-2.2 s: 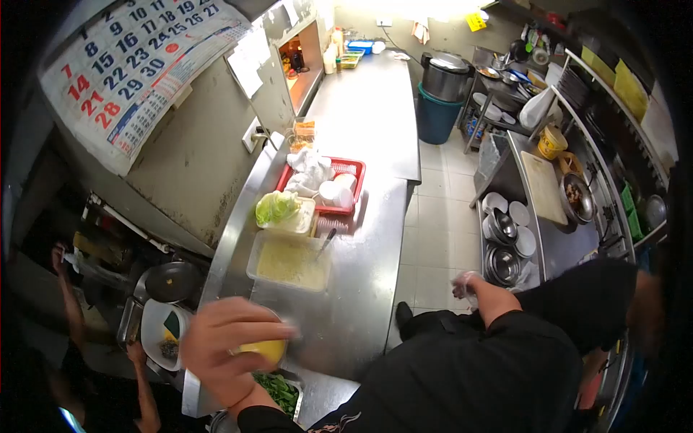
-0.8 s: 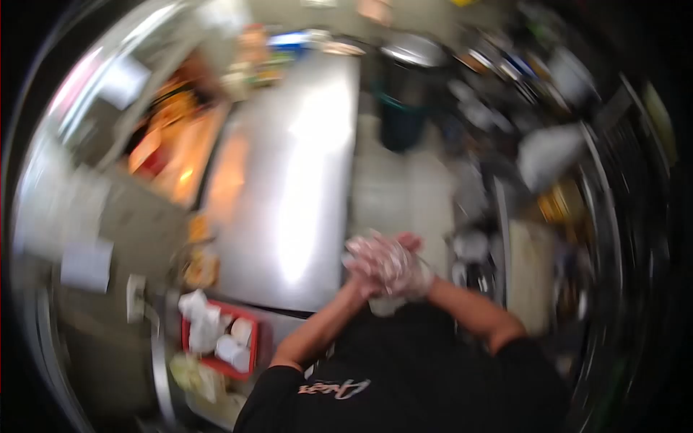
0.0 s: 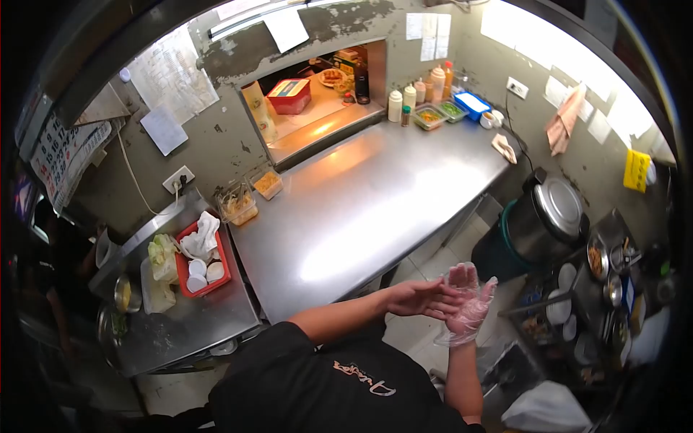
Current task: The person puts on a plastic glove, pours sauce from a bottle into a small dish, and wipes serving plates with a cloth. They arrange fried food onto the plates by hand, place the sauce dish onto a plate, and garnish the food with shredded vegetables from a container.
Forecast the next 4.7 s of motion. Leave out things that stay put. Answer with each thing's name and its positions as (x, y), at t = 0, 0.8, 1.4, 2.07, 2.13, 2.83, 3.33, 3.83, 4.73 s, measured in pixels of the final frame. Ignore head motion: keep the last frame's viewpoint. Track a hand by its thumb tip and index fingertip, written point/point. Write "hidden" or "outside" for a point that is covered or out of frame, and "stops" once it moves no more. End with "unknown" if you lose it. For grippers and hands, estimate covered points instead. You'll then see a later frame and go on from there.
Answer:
white cloth: (201, 237) (201, 237) (201, 237) (201, 237) (201, 237) (191, 238) (219, 251) (242, 270) (195, 251)
left hand: (440, 279)/(456, 295) (427, 176)/(435, 182) (396, 189)/(404, 179) (338, 360)/(333, 332) (332, 375)/(327, 344) (213, 375)/(216, 362) (186, 256)/(200, 248) (189, 246)/(191, 244) (173, 233)/(184, 239)
right hand: (494, 281)/(472, 267) (428, 176)/(420, 188) (390, 182)/(390, 209) (350, 342)/(328, 348) (328, 339)/(307, 342) (190, 224)/(189, 221) (205, 226)/(198, 237) (239, 246)/(228, 245) (180, 262)/(175, 249)

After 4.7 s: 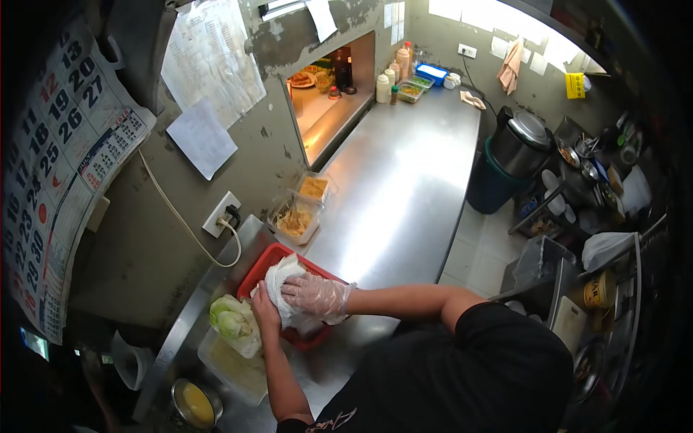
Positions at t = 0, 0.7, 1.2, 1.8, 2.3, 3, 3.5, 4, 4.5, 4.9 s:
white cloth: (290, 290) (292, 305) (296, 297) stops
small white rectangular sauce dish: hidden (222, 307) (392, 259) (476, 217) (439, 152) (434, 135) stops
left hand: (258, 282)/(270, 283) (201, 310)/(208, 307) (398, 236)/(398, 243) (482, 197)/(479, 203) (440, 138)/(436, 140) (497, 49)/(488, 47) (469, 56)/(462, 55) (465, 43)/(461, 41) (467, 67)/(463, 63) (455, 119)/(450, 119)
right hand: (298, 307)/(283, 295) (287, 302)/(288, 288) (409, 251)/(405, 248) (494, 203)/(492, 207) (495, 158)/(492, 163) (555, 52)/(549, 40) (527, 44)/(522, 36) (500, 29)/(496, 27) (416, 45)/(414, 39) (409, 43)/(409, 43)

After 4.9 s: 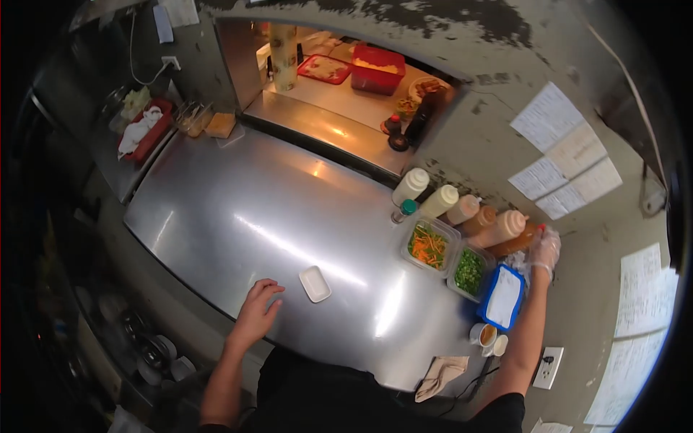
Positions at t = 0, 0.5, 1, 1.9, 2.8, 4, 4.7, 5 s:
left hand: (280, 301)/(282, 289) (299, 247)/(299, 237) (303, 244)/(306, 239) (315, 257)/(320, 249) (319, 253)/(324, 239) stops
right hand: (540, 229)/(543, 232) (543, 228)/(547, 224) (547, 235)/(548, 230) (544, 248)/(552, 233) (541, 243)/(551, 234) (544, 241)/(554, 235) stops

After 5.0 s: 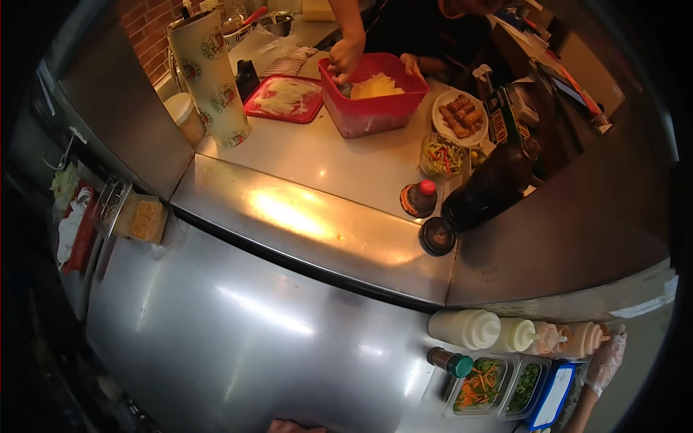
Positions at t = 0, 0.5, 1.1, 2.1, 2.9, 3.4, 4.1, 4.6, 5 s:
left hand: outside/(323, 432) outside outside/(324, 432) outside/(322, 431) outside/(320, 431) outside outside outside outside
right hand: (615, 338)/(621, 328) (615, 338)/(620, 329) (613, 338)/(620, 327) (614, 335)/(619, 329) (611, 341)/(619, 327) (612, 343)/(616, 336) (620, 353)/(621, 341) (622, 343)/(621, 337) (621, 349)/(621, 339)

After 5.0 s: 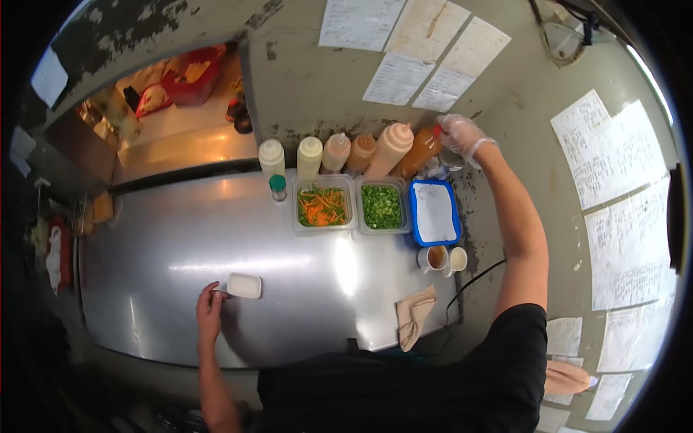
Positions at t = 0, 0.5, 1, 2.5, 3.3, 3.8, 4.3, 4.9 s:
orange sauce bottle with red cap: (420, 152) (420, 152) (420, 152) (420, 152) (420, 152) (419, 152) (426, 154) (374, 267)
left hand: (217, 294)/(217, 285) (212, 396)/(212, 394) (246, 404)/(249, 405) (243, 394)/(242, 393) (245, 399)/(246, 399) (235, 390)/(234, 390) (225, 385)/(226, 385) (226, 287)/(224, 288)
right hand: (446, 133)/(443, 127) (441, 133)/(440, 129) (446, 131)/(436, 125) (439, 129)/(437, 124) (436, 112)/(435, 111) (436, 127)/(441, 128) (442, 133)/(451, 130) (401, 255)/(410, 238)

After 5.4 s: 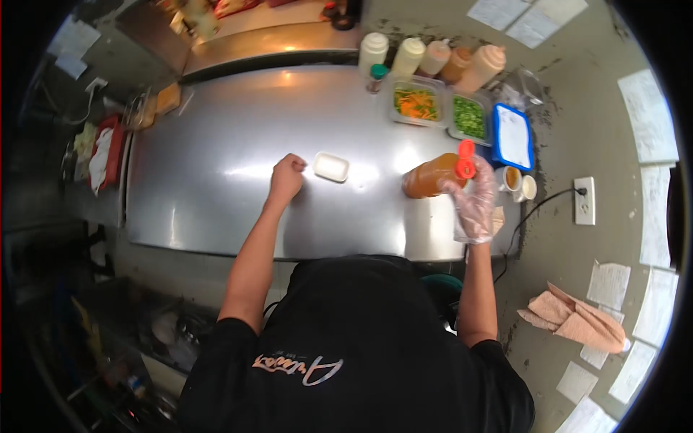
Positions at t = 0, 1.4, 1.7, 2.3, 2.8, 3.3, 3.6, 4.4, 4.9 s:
small white rectangular sauce dish: (331, 167) (390, 167) (391, 165) (391, 165) (393, 164) (401, 163) (384, 160) (331, 93) (317, 52)
orange sauce bottle with red cap: (436, 175) (467, 162) (472, 161) (472, 160) (471, 157) (465, 151) (509, 117) (517, 72) (514, 82)
left hand: (298, 169)/(303, 162) (396, 201)/(381, 154) (394, 200)/(382, 153) (392, 198)/(380, 153) (395, 196)/(383, 151) (407, 192)/(394, 151) (395, 183)/(380, 147) (339, 102)/(315, 80) (319, 59)/(301, 43)
right hand: (440, 185)/(465, 158) (464, 176)/(488, 146) (469, 175)/(491, 147) (466, 174)/(489, 144) (465, 172)/(489, 141) (457, 169)/(485, 136) (495, 128)/(515, 106) (507, 67)/(524, 63) (502, 79)/(517, 72)

